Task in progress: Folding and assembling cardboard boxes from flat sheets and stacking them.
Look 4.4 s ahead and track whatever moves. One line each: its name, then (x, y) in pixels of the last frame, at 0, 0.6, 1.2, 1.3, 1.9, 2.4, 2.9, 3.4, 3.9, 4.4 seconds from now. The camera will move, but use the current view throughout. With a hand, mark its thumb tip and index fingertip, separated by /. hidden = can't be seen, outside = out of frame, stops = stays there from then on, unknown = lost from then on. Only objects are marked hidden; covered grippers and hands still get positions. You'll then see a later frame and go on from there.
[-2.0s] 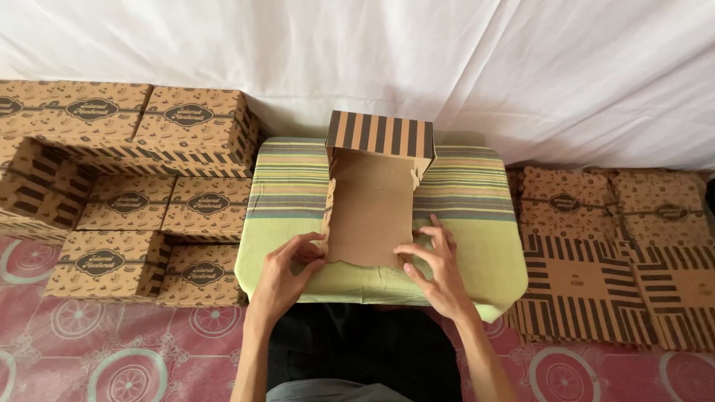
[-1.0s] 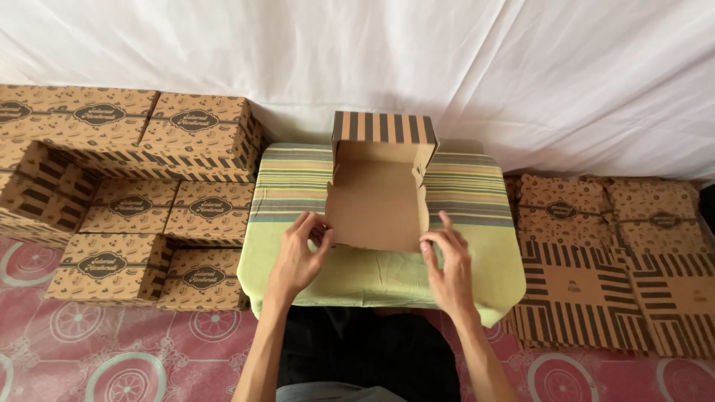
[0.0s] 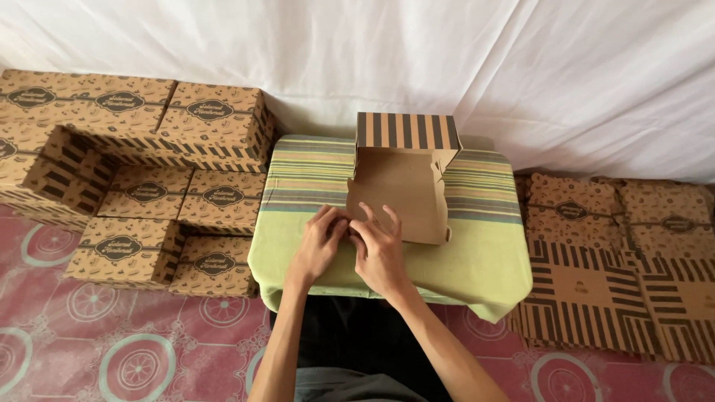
left hand: (345, 223)/(353, 222) (346, 229)/(351, 211) (352, 226)/(349, 202) stops

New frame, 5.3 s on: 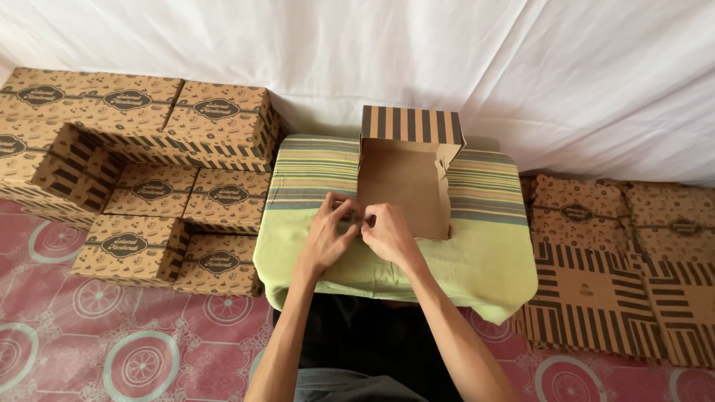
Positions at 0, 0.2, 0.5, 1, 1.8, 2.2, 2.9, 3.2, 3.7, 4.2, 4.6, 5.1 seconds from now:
left hand: (359, 228)/(360, 220) (359, 228)/(363, 224) (358, 229)/(358, 228) (356, 223)/(358, 229) (445, 242)/(443, 228) (443, 237)/(443, 228) (439, 230)/(440, 226) stops
right hand: (363, 226)/(365, 232) (368, 224)/(365, 229) (448, 222)/(450, 213) (450, 232)/(454, 218) (453, 230)/(444, 232) (443, 234)/(442, 229) (439, 235)/(440, 225) (439, 231)/(440, 224) (438, 233)/(439, 227) stops

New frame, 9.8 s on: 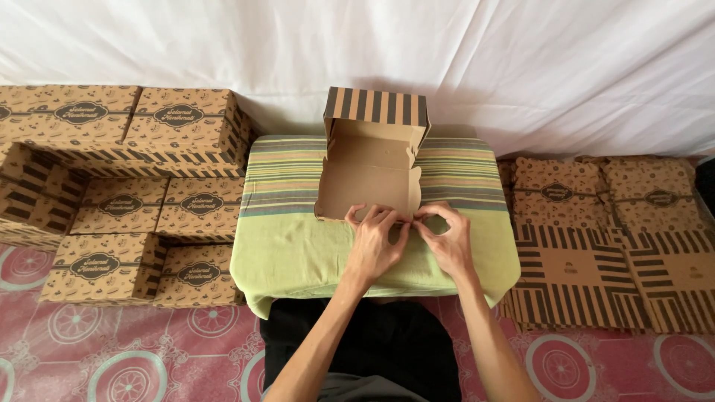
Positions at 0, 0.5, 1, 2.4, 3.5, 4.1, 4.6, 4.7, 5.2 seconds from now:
printed cardboard box with hinged lid: (371, 156) (370, 156) (369, 157) (385, 160) (427, 185) (416, 178) (398, 174) (399, 179) (400, 183)
left hand: (408, 227)/(408, 225) (408, 218)/(408, 215) (401, 220)/(401, 201) (345, 223)/(338, 177) (334, 196)/(310, 161) (355, 210)/(345, 189) (362, 209)/(349, 184) (355, 203)/(348, 183) (357, 204)/(339, 174)
right hand: (408, 224)/(413, 218) (409, 225)/(411, 219) (407, 223)/(407, 211) (425, 215)/(434, 208) (497, 137)/(503, 114) (475, 186)/(465, 108) (450, 161)/(456, 137) (449, 171)/(449, 146) (450, 196)/(448, 167)

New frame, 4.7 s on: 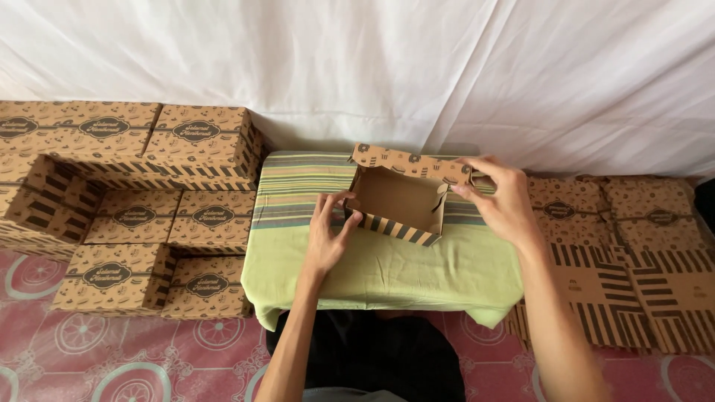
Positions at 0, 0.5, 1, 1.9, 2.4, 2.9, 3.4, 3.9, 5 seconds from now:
left hand: (362, 214)/(355, 195) (364, 215)/(347, 186) (364, 223)/(357, 187) (356, 219)/(363, 191) (354, 222)/(361, 193) (347, 230)/(361, 197) (338, 217)/(350, 196) (350, 217)/(351, 195) (365, 214)/(360, 203)
right hand: (454, 184)/(453, 160) (454, 208)/(452, 180) (438, 234)/(441, 202) (445, 223)/(443, 204) (442, 222)/(441, 205) (437, 224)/(438, 207) (438, 222)/(439, 208) (439, 221)/(437, 207) (400, 197)/(389, 171)

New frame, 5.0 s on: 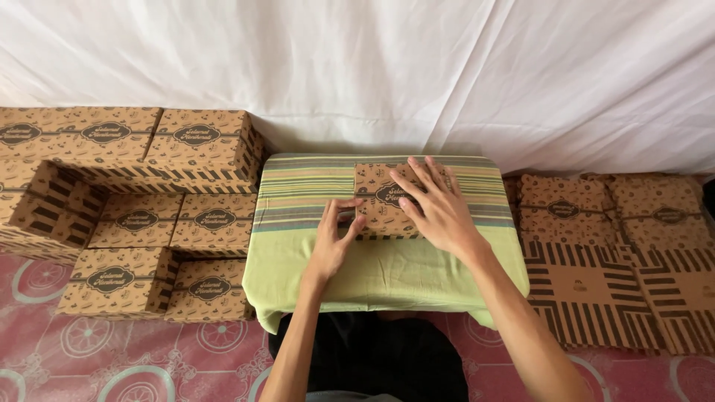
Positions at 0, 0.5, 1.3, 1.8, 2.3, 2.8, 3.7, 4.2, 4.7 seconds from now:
printed cardboard box with hinged lid: (402, 200) (402, 197) (322, 199) (167, 307) (194, 288) (194, 283) (198, 278) stops
left hand: (366, 216)/(361, 206) (358, 217)/(361, 199) (289, 212)/(265, 194) (114, 349)/(110, 346) (156, 319)/(139, 318) (156, 305)/(140, 307) (295, 208)/(276, 190) (287, 205)/(271, 192) (287, 203)/(272, 191)
right hand: (400, 199)/(390, 174) (426, 217)/(437, 166) (432, 216)/(446, 173) (422, 216)/(418, 191) (421, 219)/(413, 203) (418, 217)/(413, 207) (439, 214)/(441, 206) (507, 264)/(552, 250) (518, 267)/(540, 259)

